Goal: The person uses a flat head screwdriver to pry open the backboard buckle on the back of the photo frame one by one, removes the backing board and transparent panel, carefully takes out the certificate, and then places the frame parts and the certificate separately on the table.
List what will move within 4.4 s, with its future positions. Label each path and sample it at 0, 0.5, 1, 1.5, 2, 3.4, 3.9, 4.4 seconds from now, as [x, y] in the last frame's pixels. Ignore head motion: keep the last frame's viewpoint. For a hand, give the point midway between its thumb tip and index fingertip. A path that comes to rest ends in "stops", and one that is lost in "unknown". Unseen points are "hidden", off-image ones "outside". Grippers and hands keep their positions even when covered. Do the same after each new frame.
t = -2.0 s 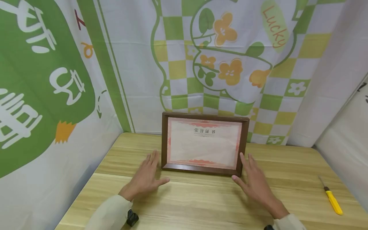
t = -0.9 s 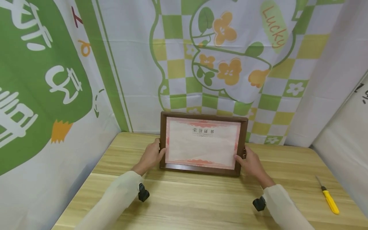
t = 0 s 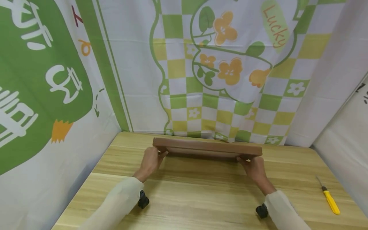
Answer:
brown wooden photo frame: [206, 149] [204, 163] [202, 169] [201, 178] [198, 179] stops
yellow-handled screwdriver: [327, 195] [327, 195] [327, 195] [327, 195] [327, 195] [325, 193] [292, 172] [228, 161]
left hand: [161, 149] [160, 152] [157, 155] [160, 163] [157, 162] stops
right hand: [232, 155] [234, 161] [236, 163] [232, 166] [230, 167] [314, 197] [285, 174] [223, 162]

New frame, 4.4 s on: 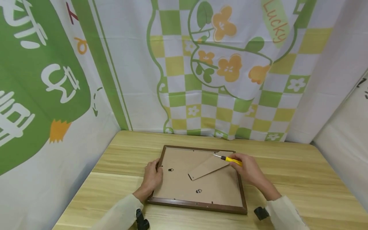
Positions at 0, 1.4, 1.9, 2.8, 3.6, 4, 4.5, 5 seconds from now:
brown wooden photo frame: [198, 178] [197, 177] [198, 177] [197, 177] [195, 178] [193, 184] [192, 187] [198, 182]
yellow-handled screwdriver: [228, 159] [175, 164] [169, 158] [191, 164] [199, 166] stops
left hand: [156, 161] [155, 162] [156, 162] [155, 161] [168, 151] [167, 156] [163, 163] [160, 171]
right hand: [223, 160] [174, 160] [161, 158] [187, 162] [195, 164] stops

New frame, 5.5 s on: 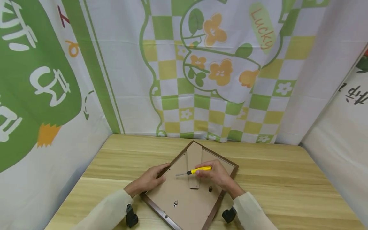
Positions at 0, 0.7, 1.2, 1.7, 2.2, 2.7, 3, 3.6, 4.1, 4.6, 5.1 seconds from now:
yellow-handled screwdriver: [194, 171] [194, 171] [193, 172] [188, 175] [184, 174] [184, 174] [181, 173] [173, 172] [187, 168] [186, 156] [184, 155]
left hand: [164, 168] [160, 171] [158, 175] [160, 178] stops
right hand: [191, 169] [190, 169] [189, 170] [185, 174] [181, 173] [180, 173] [178, 171] [164, 172] [183, 167] [183, 156] [181, 154]

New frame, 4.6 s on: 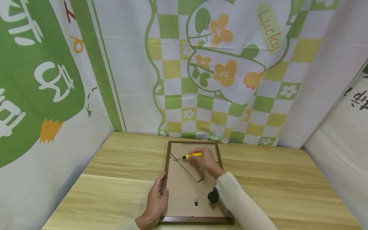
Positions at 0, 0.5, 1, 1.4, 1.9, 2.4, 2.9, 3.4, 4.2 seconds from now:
yellow-handled screwdriver: [187, 157] [186, 155] [185, 156] [185, 155] [178, 150] [183, 151] [190, 161] [203, 157] [208, 155]
left hand: [162, 179] [162, 179] [161, 178] [162, 179] [162, 179] [161, 179] [162, 180] [167, 172] [183, 164]
right hand: [185, 156] [182, 154] [182, 154] [182, 153] [170, 149] [177, 149] [186, 160] [198, 157] [204, 155]

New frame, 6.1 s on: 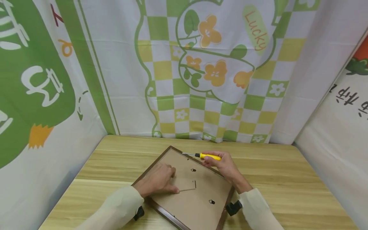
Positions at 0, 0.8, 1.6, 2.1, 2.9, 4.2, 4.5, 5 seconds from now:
brown wooden photo frame: [184, 190] [184, 194] [183, 198] [181, 201] [188, 189] hidden [192, 181] [190, 180]
yellow-handled screwdriver: [202, 156] [202, 157] [205, 157] [204, 157] [203, 158] [193, 172] [190, 179] [185, 182]
left hand: [171, 182] [170, 172] [156, 162] [156, 165] [154, 176] unknown
right hand: [198, 155] [199, 156] [202, 157] [201, 157] [199, 158] [189, 171] [186, 178] [182, 180]

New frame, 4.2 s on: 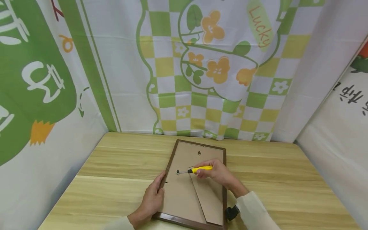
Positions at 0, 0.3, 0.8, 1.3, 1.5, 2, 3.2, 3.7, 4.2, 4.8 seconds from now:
yellow-handled screwdriver: [194, 170] [192, 176] [187, 179] [184, 179] [184, 179] [182, 178] [178, 176] [166, 175] [181, 179] [194, 180]
right hand: [191, 169] [188, 175] [184, 178] [181, 178] [181, 179] [179, 177] [173, 175] [160, 174] [177, 178] [191, 181]

